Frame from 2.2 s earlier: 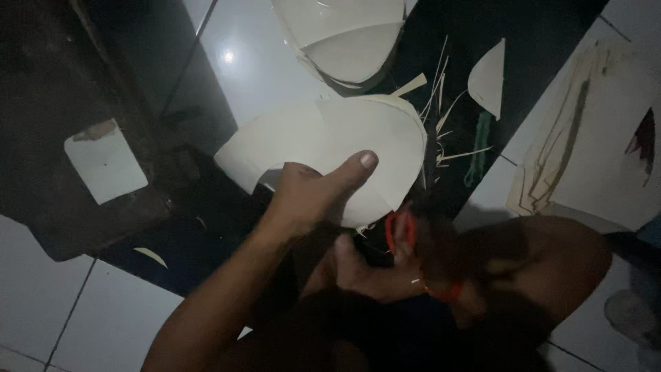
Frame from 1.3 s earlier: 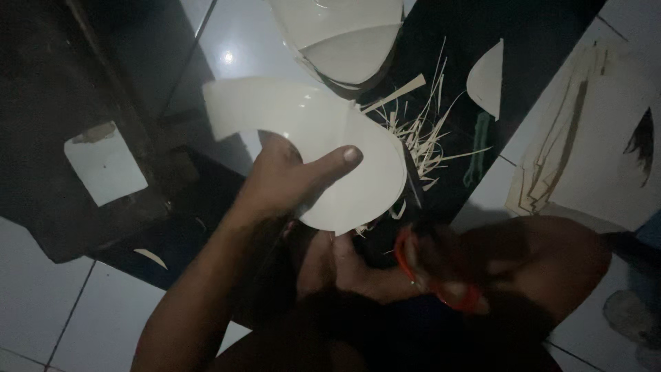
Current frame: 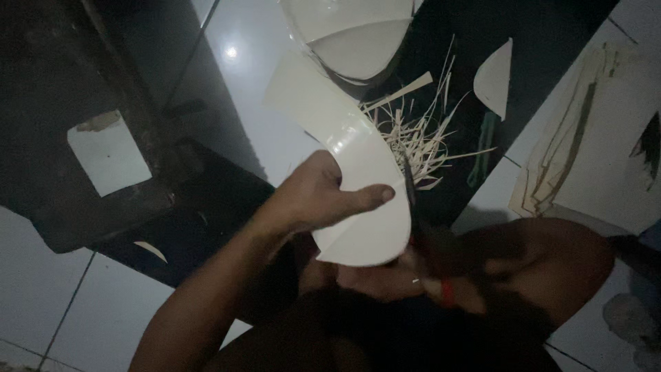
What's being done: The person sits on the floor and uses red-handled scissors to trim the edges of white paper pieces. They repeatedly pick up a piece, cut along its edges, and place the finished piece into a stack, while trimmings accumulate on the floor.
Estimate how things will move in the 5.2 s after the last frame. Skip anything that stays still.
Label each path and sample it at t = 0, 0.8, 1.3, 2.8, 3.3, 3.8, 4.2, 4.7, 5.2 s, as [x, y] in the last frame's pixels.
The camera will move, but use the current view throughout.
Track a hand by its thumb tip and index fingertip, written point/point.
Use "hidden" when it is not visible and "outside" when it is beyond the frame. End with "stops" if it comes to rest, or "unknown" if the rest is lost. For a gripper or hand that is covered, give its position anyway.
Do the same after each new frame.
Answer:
red-handled scissors: [419, 229] [417, 235] [420, 226] [420, 216] [412, 210] [429, 201] [437, 224] [429, 219] [430, 224]
glossy white U-shaped piece: [356, 170] [354, 171] [365, 164] [378, 183] [372, 195] [364, 186] [339, 200] stops
left hand: [388, 194]/[377, 190] [384, 183]/[372, 159] [397, 206]/[374, 138] [393, 180]/[384, 127] [392, 164]/[384, 122] [384, 182]/[401, 148] [371, 226]/[409, 208] [366, 232]/[405, 214] [373, 232]/[408, 211]
right hand: [464, 257]/[416, 285] [482, 252]/[441, 278] [496, 249]/[460, 272] [468, 276]/[462, 264] [469, 274]/[498, 250] [474, 226]/[433, 238] [482, 246]/[462, 278] [481, 255]/[457, 287] [470, 254]/[486, 235]

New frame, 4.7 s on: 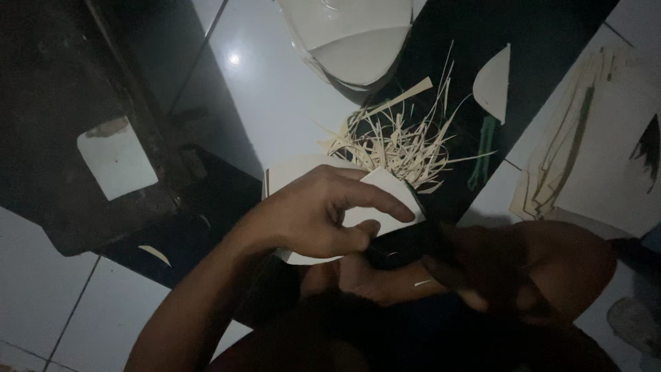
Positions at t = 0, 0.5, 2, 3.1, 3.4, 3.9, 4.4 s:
red-handled scissors: [430, 222] [432, 228] [438, 121] [415, 153] stops
glossy white U-shaped piece: [339, 205] [340, 207] outside stops
left hand: [368, 236]/[405, 217] [374, 235]/[409, 214] [311, 166]/[305, 129] [379, 143]/[375, 74] [387, 138]/[369, 69] [383, 135]/[362, 68] [376, 136]/[356, 71]
right hand: [483, 259]/[459, 291] [472, 257]/[488, 238] [421, 99]/[455, 91] [477, 162]/[522, 129] [445, 143]/[482, 100] [443, 138]/[482, 98] [438, 141]/[476, 100]

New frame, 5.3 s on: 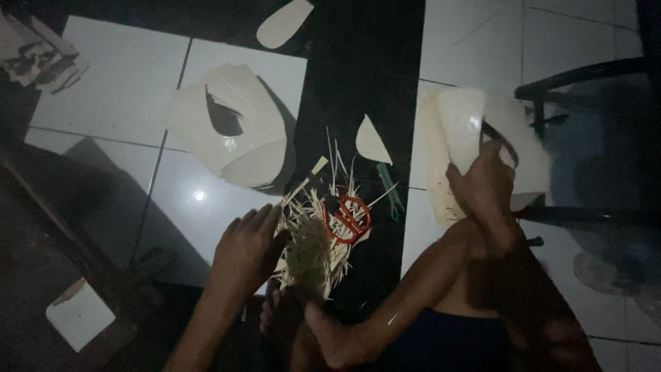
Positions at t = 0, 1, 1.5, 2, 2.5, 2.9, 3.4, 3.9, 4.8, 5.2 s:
red-handled scissors: [341, 212] [348, 208] [372, 214] [354, 255] [352, 251] [358, 249] [352, 256] [361, 250] [363, 250] [357, 254]
glossy white U-shaped piece: [492, 143] [234, 201] [217, 223] [236, 237] [237, 235] [240, 237] [226, 224] [226, 192] [237, 197] [242, 197]
left hand: [284, 235]/[277, 204] [272, 219]/[236, 195] [259, 211]/[268, 199] [282, 217]/[300, 210] [284, 219]/[294, 205] [295, 222]/[298, 216] [263, 212]/[258, 202] [286, 216]/[242, 176] [304, 229]/[258, 179] [302, 228]/[267, 185]
right hand: [447, 169]/[480, 149] [344, 235]/[350, 193] [363, 231]/[364, 215] [334, 274]/[333, 272] [332, 268]/[333, 270] [345, 258]/[348, 265] [312, 299]/[326, 266] [361, 281]/[357, 263] [348, 275]/[352, 276] [322, 283]/[331, 256]

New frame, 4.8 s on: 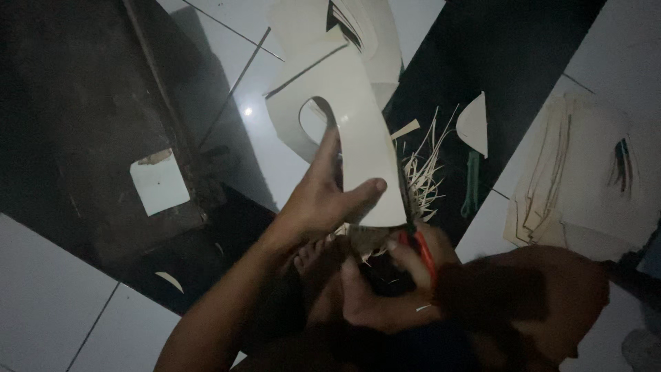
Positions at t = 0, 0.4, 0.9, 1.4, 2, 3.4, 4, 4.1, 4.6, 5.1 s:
red-handled scissors: [413, 229] [418, 233] [414, 245] [418, 239] [418, 230] [417, 230] [423, 219] [415, 218] stops
glossy white U-shaped piece: [341, 126] [347, 128] [341, 127] [347, 130] [351, 151] [354, 160] [361, 171] [356, 167] [350, 171] [350, 172]
left hand: [383, 186]/[350, 116] [382, 185]/[356, 126] [383, 185]/[345, 119] [387, 189]/[347, 131] [373, 166]/[372, 150] [377, 173]/[369, 151] [382, 189]/[378, 172] [373, 179]/[369, 161] [373, 178]/[377, 171] [381, 184]/[383, 170]
right hand: [390, 247]/[392, 249] [374, 246]/[389, 223] [365, 264]/[382, 237] [351, 261]/[400, 229] [367, 254]/[406, 220] [388, 249]/[402, 219] [401, 237]/[403, 217] [396, 240]/[400, 219] [389, 246]/[395, 224] [382, 252]/[392, 227]

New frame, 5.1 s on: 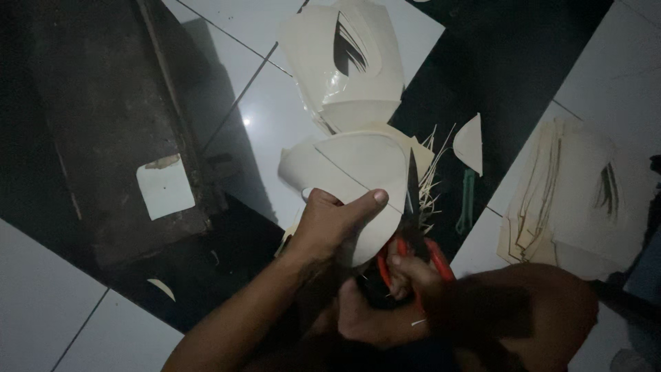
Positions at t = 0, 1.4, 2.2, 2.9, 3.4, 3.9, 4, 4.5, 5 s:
red-handled scissors: [412, 232] [414, 250] [409, 254] [413, 245] [412, 248] [413, 249] [413, 250] [407, 247] [416, 240]
glossy white U-shaped piece: [351, 184] [332, 168] [346, 181] [359, 176] [356, 179] [361, 179] [360, 180] [359, 173] [366, 183]
left hand: [382, 197]/[383, 184] [359, 184]/[347, 169] [367, 210]/[352, 190] [386, 206]/[357, 161] [387, 211]/[355, 161] [389, 222]/[365, 170] [389, 224]/[365, 171] [368, 183]/[317, 127] [379, 208]/[374, 170]
right hand: [378, 265]/[389, 240] [400, 282]/[404, 265] [399, 278]/[403, 288] [390, 264]/[391, 249] [389, 264]/[392, 258] [391, 264]/[391, 258] [392, 263]/[392, 260] [393, 266]/[390, 271] [392, 256]/[393, 257]

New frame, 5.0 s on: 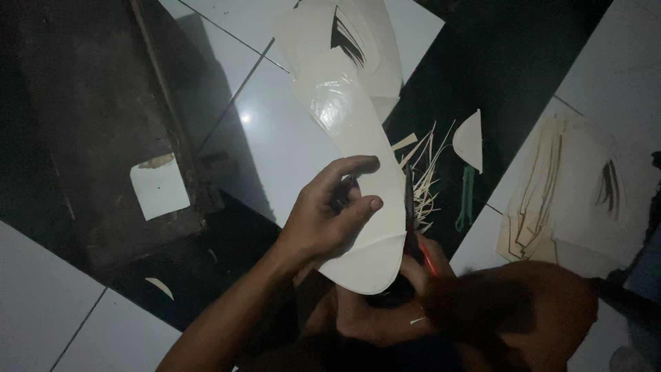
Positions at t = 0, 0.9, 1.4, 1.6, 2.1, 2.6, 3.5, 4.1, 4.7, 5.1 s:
red-handled scissors: [415, 238] [419, 243] [419, 234] [418, 237] [415, 232] [422, 231] [427, 247] [426, 250] [431, 252] [500, 177]
glossy white U-shaped piece: [364, 181] [374, 195] [379, 219] [379, 215] [378, 236] [356, 217] [342, 234] [339, 247] [364, 226] [391, 186]
left hand: [377, 206]/[372, 168] [393, 222]/[389, 173] [397, 220]/[390, 180] [394, 222]/[391, 185] [394, 217]/[389, 182] [368, 215]/[388, 190] [357, 243]/[396, 226] [366, 266]/[406, 251] [365, 225]/[374, 143] [307, 141]/[288, 106]
right hand: [391, 254]/[391, 255] [396, 262]/[396, 246] [400, 241]/[401, 238] [395, 243]/[398, 241] [395, 237]/[399, 236] [401, 243]/[403, 240] [421, 267]/[415, 266] [419, 267]/[415, 253] [405, 264]/[404, 260] [432, 209]/[447, 177]

